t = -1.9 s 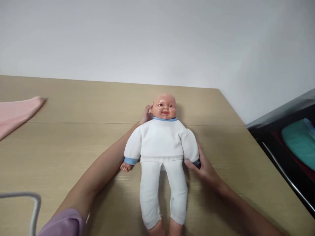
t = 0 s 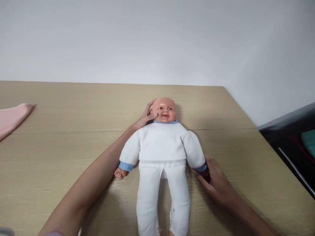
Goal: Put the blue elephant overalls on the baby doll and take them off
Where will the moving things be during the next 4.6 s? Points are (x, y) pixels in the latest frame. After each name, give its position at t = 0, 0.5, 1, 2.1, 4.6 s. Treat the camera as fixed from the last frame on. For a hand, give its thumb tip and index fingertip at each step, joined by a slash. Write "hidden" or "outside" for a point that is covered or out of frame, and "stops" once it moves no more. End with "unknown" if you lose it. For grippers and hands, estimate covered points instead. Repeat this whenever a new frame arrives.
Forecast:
left hand: (157, 114)/(157, 102) (160, 120)/(157, 103) (161, 120)/(157, 103) (160, 119)/(159, 104) outside
right hand: (195, 170)/(196, 157) (195, 170)/(195, 157) (196, 168)/(199, 153) (197, 168)/(198, 154) outside/(209, 231)

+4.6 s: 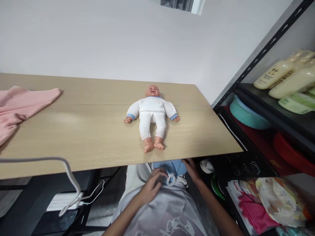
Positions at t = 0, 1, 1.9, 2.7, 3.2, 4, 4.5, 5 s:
blue elephant overalls: (170, 171) (159, 146) (154, 105) (154, 111) (154, 111) (153, 112) (154, 110) (156, 106)
left hand: (161, 182)/(167, 179) (150, 121)/(151, 125) (150, 75)/(153, 73) (153, 109)/(157, 96) (153, 94)/(147, 91) (149, 99)/(151, 100) (141, 109)/(141, 108) (145, 98)/(144, 105)
right hand: (180, 157)/(179, 158) (169, 139)/(169, 127) (161, 103)/(155, 85) (161, 102)/(163, 97) (161, 115)/(153, 104) (160, 120)/(150, 115) (160, 109)/(151, 103) (164, 111)/(153, 105)

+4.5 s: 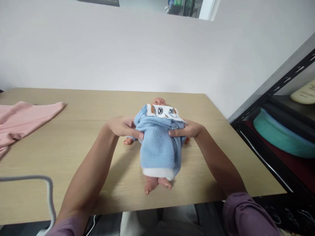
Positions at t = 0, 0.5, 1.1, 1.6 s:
blue elephant overalls: (160, 138) (163, 133) (162, 125) (167, 149)
left hand: (142, 142)/(143, 136) (149, 125)/(147, 130) (150, 126)/(143, 132) (154, 142)/(152, 134)
right hand: (168, 137)/(157, 125) (174, 143)/(159, 129) (168, 146)/(153, 120) (167, 143)/(165, 140)

